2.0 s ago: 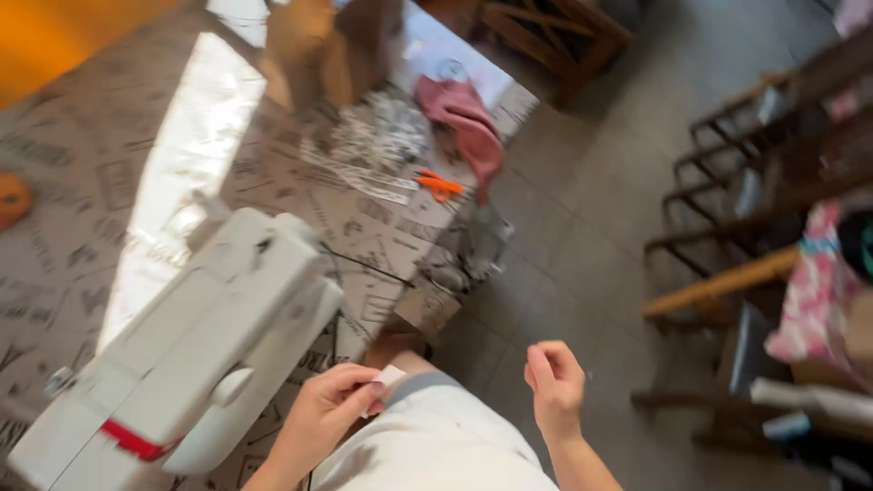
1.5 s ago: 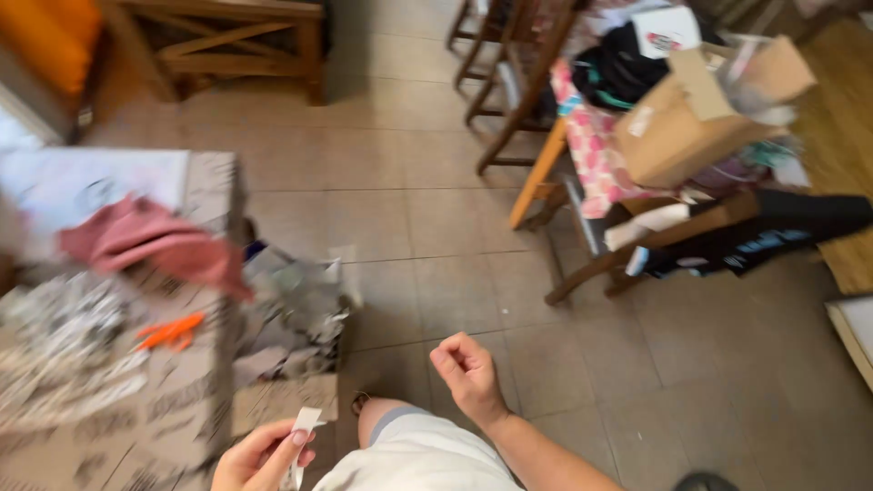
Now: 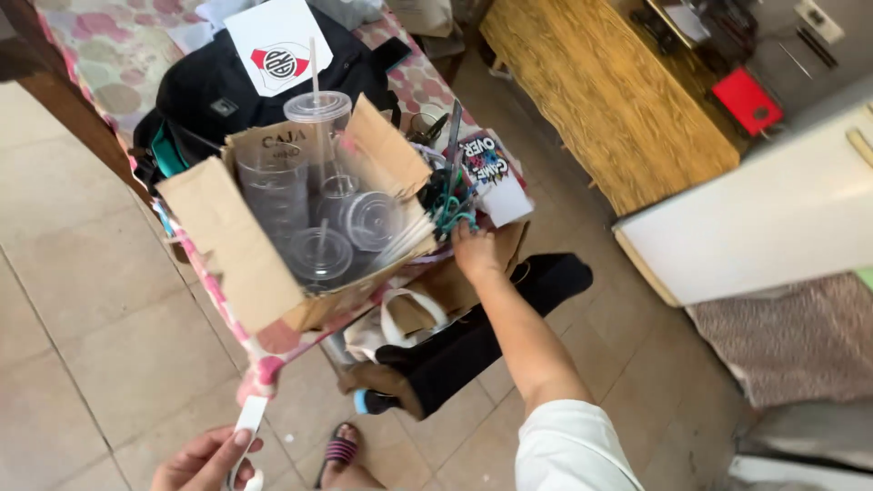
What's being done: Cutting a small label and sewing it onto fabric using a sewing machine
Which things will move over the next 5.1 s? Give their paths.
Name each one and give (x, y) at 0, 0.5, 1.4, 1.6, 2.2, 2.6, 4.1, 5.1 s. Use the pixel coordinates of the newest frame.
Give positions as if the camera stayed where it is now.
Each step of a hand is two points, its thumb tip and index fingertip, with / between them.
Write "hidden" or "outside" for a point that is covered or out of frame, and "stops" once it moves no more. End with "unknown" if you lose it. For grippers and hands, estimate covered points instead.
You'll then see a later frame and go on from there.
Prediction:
white printed label ribbon: (247, 428) (375, 362) (347, 424) (350, 424) (365, 416) stops
turquoise-handled scissors: (464, 220) (509, 227) (405, 437) (400, 437) (407, 433) stops
left hand: (244, 436)/(253, 433) (374, 365)/(382, 384) (342, 412)/(348, 433) (346, 419)/(353, 435) (362, 413)/(369, 427) (362, 409)/(368, 427) (370, 415)/(369, 433) (377, 417)/(374, 437)
right hand: (462, 242)/(458, 221) (524, 234)/(526, 234) (420, 478)/(420, 473) (412, 480)/(417, 474) (418, 476)/(421, 470) (413, 471)/(423, 463) (403, 472)/(420, 463) (405, 474)/(424, 465)

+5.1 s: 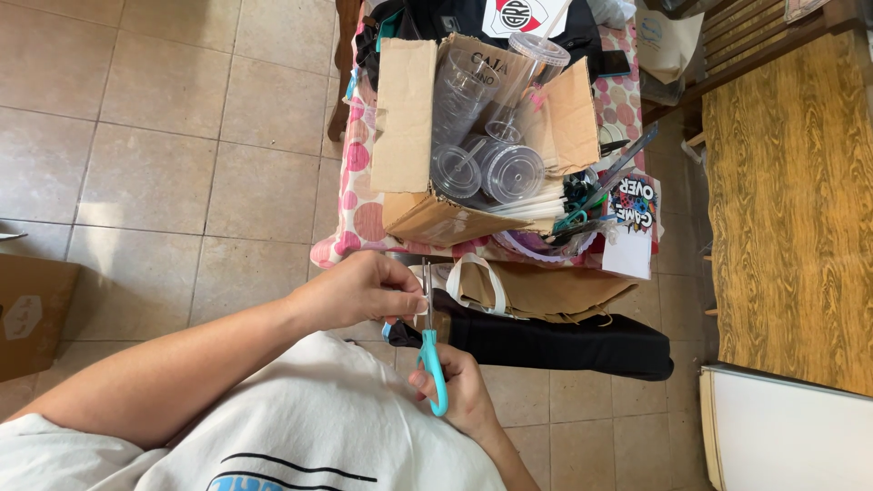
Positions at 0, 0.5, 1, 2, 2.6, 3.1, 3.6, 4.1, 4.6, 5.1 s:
right hand: (409, 372)/(425, 383) (411, 371)/(428, 382) (411, 366)/(430, 380) (405, 370)/(433, 380) (409, 365)/(444, 380) (405, 371)/(448, 383) (408, 376)/(447, 386) (407, 377)/(445, 386) (406, 376)/(442, 385) (406, 372)/(438, 379)

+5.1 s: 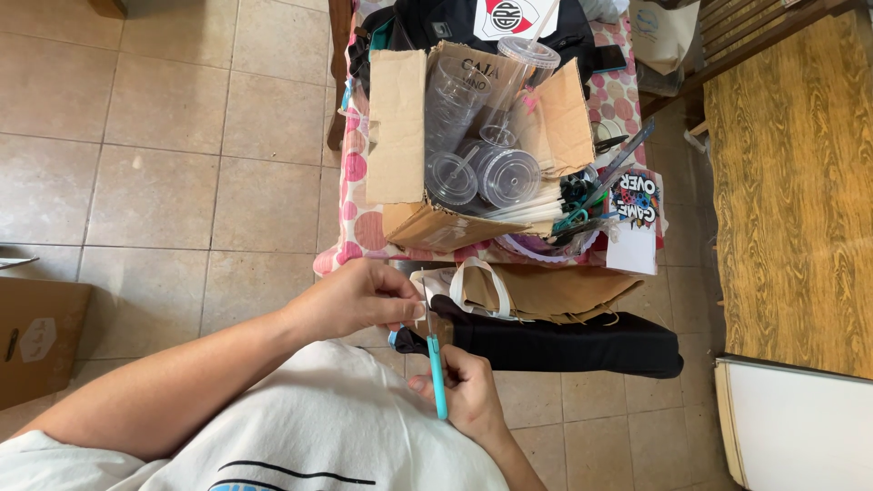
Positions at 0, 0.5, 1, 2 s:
white printed label ribbon: (419, 312) (421, 316) (421, 314) (389, 291)
turquoise-handled scissors: (434, 348) (433, 344) (435, 340) (621, 245)
left hand: (423, 309)/(418, 320) (425, 313)/(419, 323) (423, 310)/(420, 319) (387, 292)/(387, 302)
right hand: (410, 381)/(442, 386) (408, 377)/(439, 383) (410, 372)/(452, 377) (580, 272)/(581, 282)

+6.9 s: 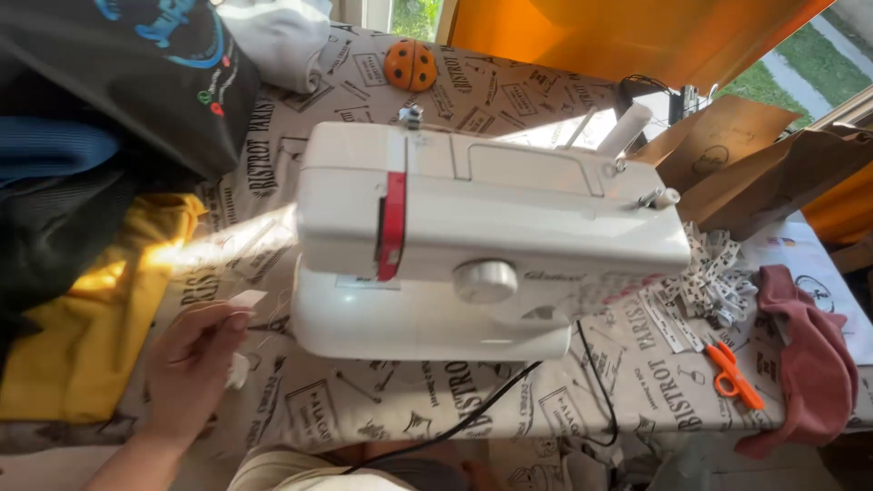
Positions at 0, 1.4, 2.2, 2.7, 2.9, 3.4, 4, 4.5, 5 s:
white printed label ribbon: (241, 316) (354, 401) (375, 379) (358, 387) (337, 399) (361, 387) (354, 377) (342, 315) (317, 301)
left hand: (239, 324)/(243, 316) (347, 408)/(368, 392) (351, 390)/(364, 387) (337, 386)/(353, 403) (317, 374)/(337, 417) (343, 396)/(363, 388) (335, 380)/(349, 381) (308, 312)/(318, 310) (264, 289)/(278, 286)
right hand: (473, 485)/(467, 463) (389, 389)/(425, 381) (410, 368)/(424, 346) (380, 379)/(420, 355) (363, 383)/(413, 367) (378, 376)/(425, 365) (368, 376)/(401, 356) (377, 315)/(387, 310) (378, 299)/(392, 293)

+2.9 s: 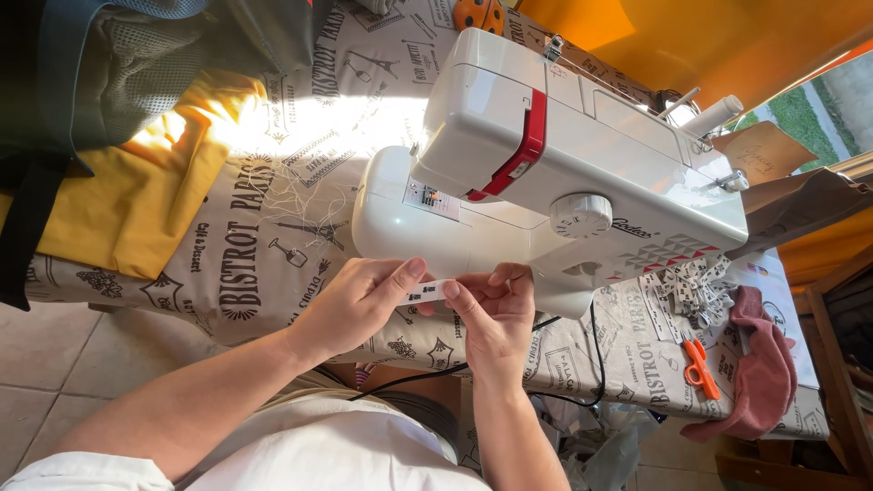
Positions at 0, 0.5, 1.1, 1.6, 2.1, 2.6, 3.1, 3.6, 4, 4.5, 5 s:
white printed label ribbon: (426, 292) (439, 290) (435, 279) (419, 226) (392, 209) (416, 205) (412, 201) (346, 185) (345, 187) (348, 186) hidden
left hand: (427, 260)/(425, 307) (433, 290)/(447, 289) (425, 275)/(432, 281) (403, 211)/(401, 214) (355, 181)/(364, 183) (409, 224)/(415, 213) (420, 238)/(424, 217) stops
right hand: (445, 285)/(492, 281) (450, 285)/(493, 285) (443, 283)/(479, 271) (444, 236)/(453, 234) (446, 222)/(453, 222) (437, 206)/(452, 228) (441, 203)/(454, 221) (474, 215)/(474, 217) (468, 214)/(468, 214) (510, 264)/(514, 251) (523, 419)/(515, 405)

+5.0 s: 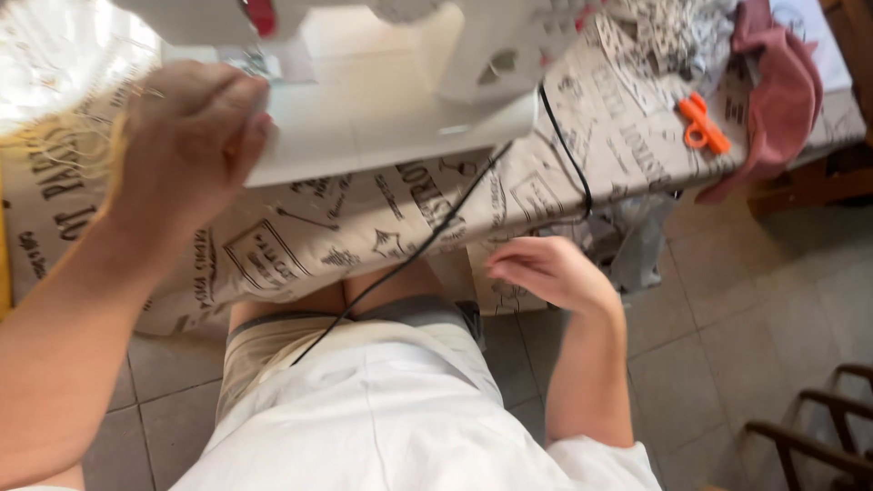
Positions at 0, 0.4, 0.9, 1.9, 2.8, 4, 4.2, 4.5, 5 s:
white printed label ribbon: hidden hidden hidden (139, 101) (119, 95) (124, 102) (127, 103) (119, 96) (106, 81)
left hand: (265, 114)/(258, 86) (263, 114)/(260, 86) (264, 111)/(262, 84) (267, 122)/(259, 91) (258, 118)/(244, 90) (257, 121)/(250, 95) (259, 121)/(252, 92) (249, 112)/(246, 93) (245, 111)/(230, 90)
right hand: (502, 268)/(491, 257) (485, 236)/(483, 235) (618, 86)/(599, 70) outside (489, 111)/(504, 83) (485, 108)/(482, 90) (470, 106)/(475, 80) (299, 126)/(284, 84) (279, 120)/(276, 85)

